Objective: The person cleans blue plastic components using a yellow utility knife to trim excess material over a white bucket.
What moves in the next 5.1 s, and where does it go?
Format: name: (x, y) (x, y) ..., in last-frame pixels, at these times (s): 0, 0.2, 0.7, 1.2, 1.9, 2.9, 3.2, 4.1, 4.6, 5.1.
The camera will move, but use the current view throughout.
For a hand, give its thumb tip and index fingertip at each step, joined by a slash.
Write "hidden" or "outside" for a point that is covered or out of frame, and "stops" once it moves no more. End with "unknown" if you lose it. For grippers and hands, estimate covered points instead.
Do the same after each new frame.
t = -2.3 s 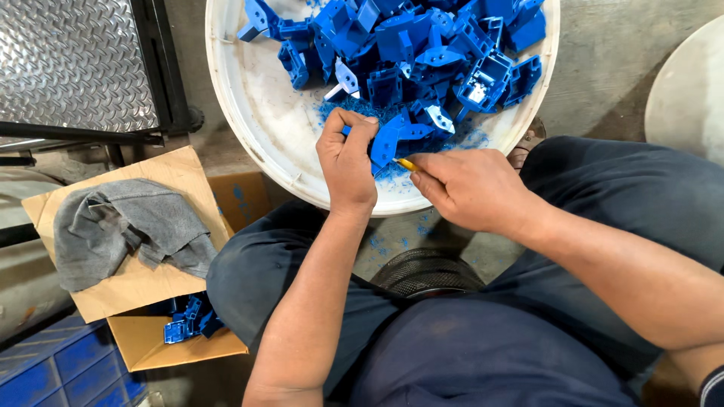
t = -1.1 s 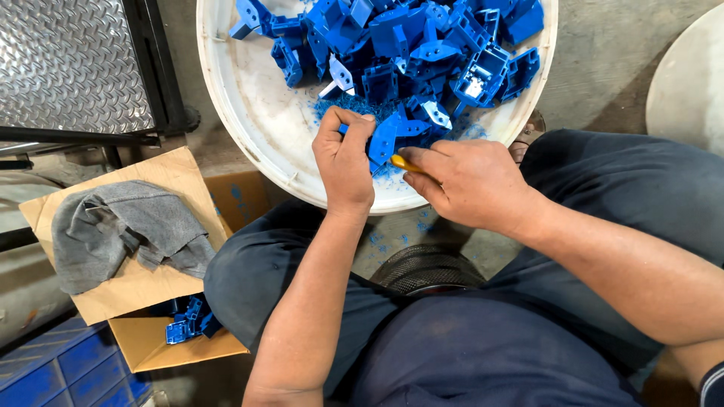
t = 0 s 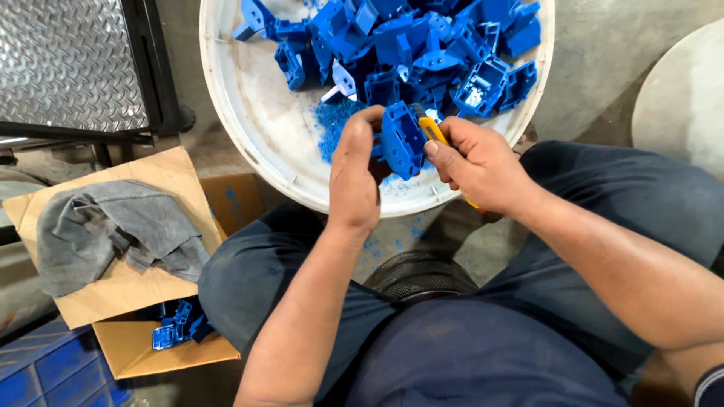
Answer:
blue plastic housing: (399, 140) (403, 155) (373, 156) (382, 156) (384, 149) stops
yellow utility knife: (434, 135) (432, 129) (411, 167) (408, 165) (410, 155) (417, 144) (420, 151) (413, 155) (411, 156) (418, 148)
left hand: (380, 132)/(386, 117) (425, 183)/(409, 129) (406, 198)/(392, 141) (414, 197)/(399, 141) (426, 172)/(400, 135) (430, 163)/(394, 124) (421, 172)/(391, 123) (423, 180)/(398, 132) (424, 164)/(393, 132) (418, 161)/(387, 124)
right hand: (427, 150)/(428, 156) (431, 146)/(425, 140) (424, 176)/(414, 156) (419, 177)/(419, 157) (430, 170)/(420, 147) (429, 156)/(423, 141) (428, 161)/(422, 144) (424, 167)/(421, 149) (427, 165)/(420, 145) (426, 154)/(423, 145)

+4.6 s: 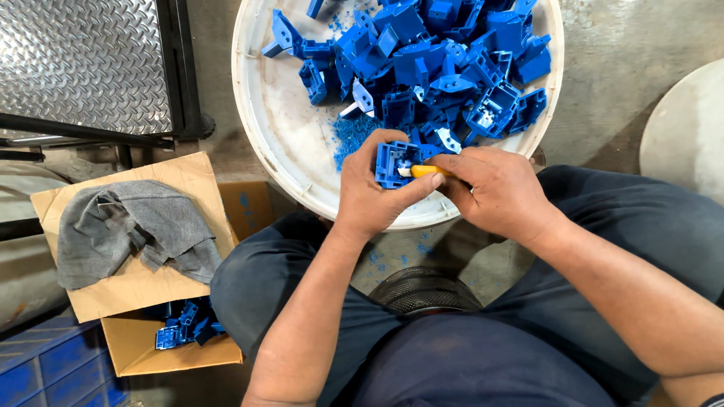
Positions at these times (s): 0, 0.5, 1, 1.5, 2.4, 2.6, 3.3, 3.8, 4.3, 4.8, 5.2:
left hand: (439, 180)/(410, 147) (433, 176)/(405, 139) (437, 181)/(411, 144) (438, 179)/(410, 144) (421, 179)/(408, 142) (421, 179)/(409, 143) (422, 180)/(410, 145) (428, 181)/(411, 144) (434, 178)/(410, 149) (444, 182)/(410, 151) (443, 178)/(408, 147)
right hand: (441, 180)/(434, 161) (441, 170)/(437, 161) (440, 176)/(434, 159) (441, 177)/(435, 157) (439, 171)/(437, 164) (438, 172)/(439, 167) (438, 171)/(441, 169) (437, 171)/(438, 166) (438, 171)/(434, 162) (447, 176)/(431, 158) (450, 171)/(426, 145)

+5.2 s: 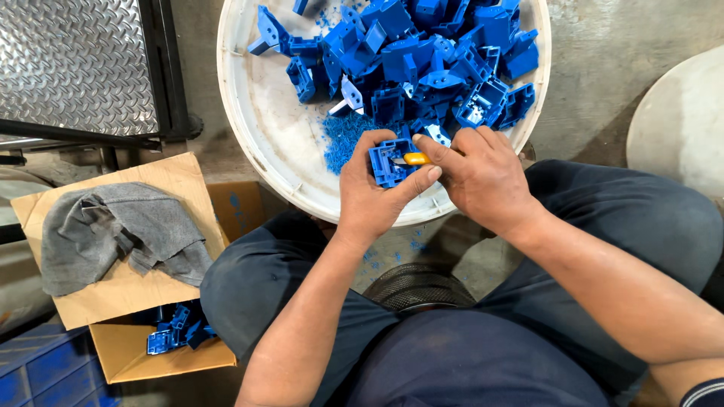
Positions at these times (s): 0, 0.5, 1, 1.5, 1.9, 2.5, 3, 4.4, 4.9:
yellow utility knife: (417, 158) (422, 159) (420, 161) (422, 165) (421, 153) (425, 163) (424, 163) (428, 172) (429, 179)
left hand: (436, 174)/(401, 144) (443, 177)/(400, 140) (441, 175)/(401, 141) (444, 178)/(408, 146) (437, 166)/(402, 140) (438, 181)/(404, 139) (439, 182)/(406, 141) (427, 198)/(406, 146) (426, 209)/(414, 156)
right hand: (442, 167)/(419, 141) (441, 168)/(433, 164) (437, 167)/(431, 166) (435, 173)/(429, 168) (429, 165)/(423, 169) (444, 174)/(427, 152) (447, 175)/(427, 153) (434, 181)/(427, 165) (430, 193)/(432, 170)

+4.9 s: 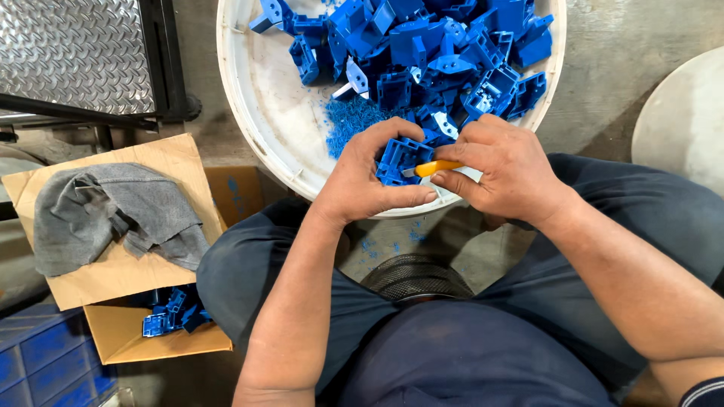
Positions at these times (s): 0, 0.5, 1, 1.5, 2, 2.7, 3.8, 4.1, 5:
blue plastic housing: (403, 162) (404, 161) (404, 157) (397, 156) (405, 149) (424, 141) (400, 139) stops
yellow utility knife: (434, 167) (432, 166) (431, 160) (431, 160) (461, 139) (456, 124) (441, 129) (438, 132) (463, 132)
left hand: (431, 198)/(420, 143) (433, 194)/(421, 140) (441, 182)/(419, 136) (435, 188)/(414, 131) (406, 169)/(398, 121) (439, 164)/(419, 136) (392, 159)/(396, 113) (390, 155)/(394, 110) (413, 169)/(395, 131)
right hand: (436, 182)/(439, 158) (435, 180)/(437, 156) (439, 171)/(437, 152) (444, 162)/(438, 157) (441, 160)/(441, 129) (444, 139)/(439, 132) (442, 133)/(444, 127) (440, 137)/(442, 136) (437, 146)/(449, 126)

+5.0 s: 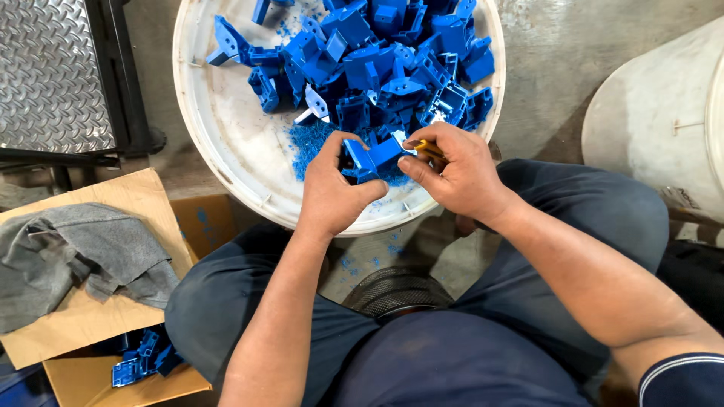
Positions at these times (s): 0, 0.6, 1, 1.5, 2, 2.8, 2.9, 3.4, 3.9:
blue plastic housing: (369, 159) (366, 162) (372, 164) (371, 160) (382, 174) stops
yellow utility knife: (425, 148) (426, 151) (420, 160) (423, 156) (422, 156) (421, 167) (419, 167) (422, 162) (421, 154)
left hand: (382, 186)/(362, 151) (380, 181)/(360, 136) (383, 186)/(367, 144) (380, 181)/(372, 140) (378, 191)/(389, 141) (374, 184)/(387, 147) stops
right hand: (403, 163)/(412, 144) (399, 177)/(419, 150) (392, 177)/(429, 167) (396, 174)/(422, 164) (394, 178)/(424, 163) (390, 183)/(431, 177) (390, 184)/(431, 178) (391, 181)/(424, 173) (400, 169)/(408, 155)

